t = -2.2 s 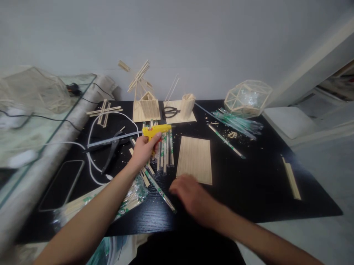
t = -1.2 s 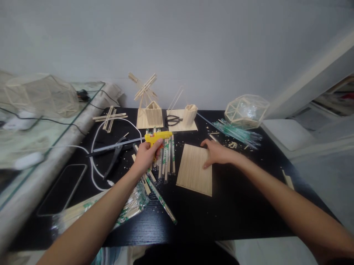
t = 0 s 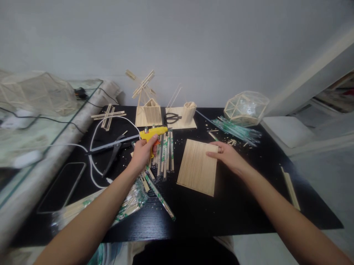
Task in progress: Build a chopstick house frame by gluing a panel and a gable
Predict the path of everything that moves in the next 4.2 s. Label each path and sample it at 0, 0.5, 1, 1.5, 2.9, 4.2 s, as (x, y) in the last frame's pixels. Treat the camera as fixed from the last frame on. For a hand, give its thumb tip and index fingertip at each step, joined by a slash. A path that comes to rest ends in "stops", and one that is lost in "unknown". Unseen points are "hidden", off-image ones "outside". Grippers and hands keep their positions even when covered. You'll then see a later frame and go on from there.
yellow hot glue gun: (152, 133) (151, 131) (152, 132) (154, 130) (158, 134) (130, 129)
left hand: (159, 134)/(159, 145) (157, 137)/(155, 143) (158, 139)/(157, 141) (162, 140)/(157, 140) (164, 145)/(159, 138) (133, 135)/(125, 131)
right hand: (206, 153)/(207, 147) (199, 148)/(199, 147) (197, 151)/(197, 153) (197, 150)/(197, 154) (197, 151)/(197, 153) (219, 143)/(215, 142)

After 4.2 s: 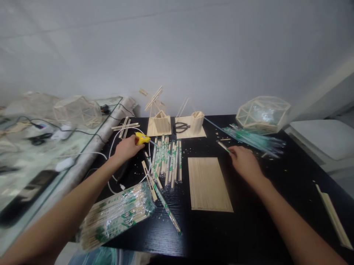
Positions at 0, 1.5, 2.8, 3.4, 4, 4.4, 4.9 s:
green-printed clear chopstick wrapper: (227, 149) (227, 149) (227, 149) (229, 151) (224, 145) (196, 170) (192, 162)
short thin wooden stick: hidden (155, 140) (195, 152) stops
left hand: (144, 144)/(138, 141) (157, 143)/(153, 145) (159, 128)/(157, 117) (177, 158)/(174, 162) (181, 162)/(178, 166) (182, 158)/(181, 158) (176, 151)/(174, 158)
right hand: (231, 153)/(227, 151) (232, 152)/(229, 151) (232, 152)/(229, 151) (232, 153)/(228, 152) (224, 148)/(225, 153) (200, 173)/(204, 177) (205, 169)/(207, 174)

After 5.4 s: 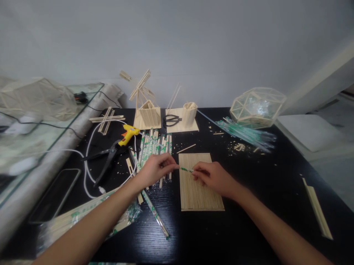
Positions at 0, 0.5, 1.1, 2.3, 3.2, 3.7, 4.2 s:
black cutting pliers: (110, 155) (110, 155) (110, 155) hidden (102, 132) (153, 137) (158, 137)
green-printed clear chopstick wrapper: (186, 170) (185, 161) (177, 140) (225, 150) stops
wooden chopstick: hidden hidden (212, 145) (213, 143) (205, 150) (209, 151) (211, 149)
wooden chopstick: hidden hidden (214, 141) (217, 146) (223, 159) (224, 152) (217, 155)
left hand: (178, 165)/(174, 167) (171, 155)/(168, 159) (159, 142)/(156, 147) (137, 156)/(133, 151) (120, 145)/(116, 139) (162, 142)/(161, 148) (165, 145)/(165, 152)
right hand: (192, 173)/(194, 178) (194, 165)/(199, 167) (212, 147)/(215, 158) (214, 148)/(210, 141) (210, 151)/(206, 153) (211, 150)/(209, 151) (214, 148)/(211, 151)

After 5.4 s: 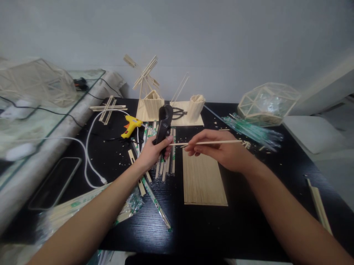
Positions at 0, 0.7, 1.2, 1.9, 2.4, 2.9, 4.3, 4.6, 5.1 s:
black cutting pliers: (164, 127) (167, 132) (178, 139) stops
wooden chopstick: (206, 143) (184, 148) (191, 138) (193, 134) (191, 136) (189, 138) hidden hidden hidden
left hand: (175, 137)/(170, 145) (174, 140)/(170, 145) (176, 145)/(173, 142) (177, 147)/(172, 148) (177, 147)/(170, 150) (176, 143)/(167, 155) (177, 143)/(167, 151) (176, 143)/(169, 147) (176, 143)/(167, 153)
right hand: (193, 147)/(189, 147) (181, 148)/(177, 148) (190, 139)/(185, 141) (188, 139)/(188, 138) (188, 138)/(188, 140) (188, 137)/(188, 141) (190, 136)/(191, 144) (190, 135)/(191, 145) (189, 136)/(188, 144)

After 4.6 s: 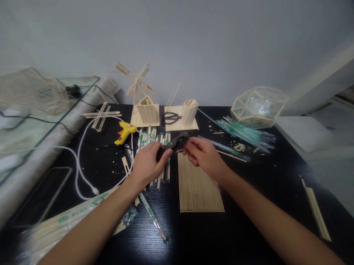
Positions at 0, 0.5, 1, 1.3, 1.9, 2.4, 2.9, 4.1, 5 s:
black cutting pliers: (174, 144) (174, 144) (159, 138) (152, 131) (167, 146) (170, 145) (173, 147) (173, 147) (175, 145)
wooden chopstick: hidden hidden (177, 149) (179, 138) (180, 157) (184, 143) (182, 140) stops
left hand: (170, 149)/(163, 153) (170, 148)/(161, 159) (168, 144)/(169, 155) (163, 143)/(164, 149) (173, 154)/(169, 161) (169, 151)/(167, 146) (171, 154)/(167, 153) (172, 153)/(166, 156) (172, 151)/(164, 162)
right hand: (183, 140)/(185, 150) (182, 142)/(182, 150) (195, 133)/(193, 128) (200, 134)/(197, 132) (177, 157)/(174, 159) (183, 144)/(181, 145) (183, 144)/(184, 146) stops

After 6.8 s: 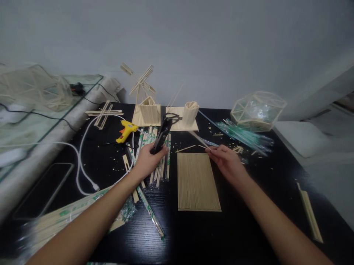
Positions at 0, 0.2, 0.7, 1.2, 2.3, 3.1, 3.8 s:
black cutting pliers: (161, 137) (163, 136) (165, 140) (166, 141) (161, 138) (167, 142) (173, 147)
wooden chopstick: (201, 141) (205, 129) (205, 149) (205, 150) (205, 150) hidden hidden
wooden chopstick: (203, 146) (203, 146) (203, 146) (213, 152) (190, 145) (186, 143) (188, 142)
right hand: (212, 149)/(218, 153) (213, 151)/(216, 146) (219, 154)/(213, 151) (216, 152)/(216, 155) (188, 140)/(188, 142) (187, 142)/(184, 146) (186, 144)/(186, 147)

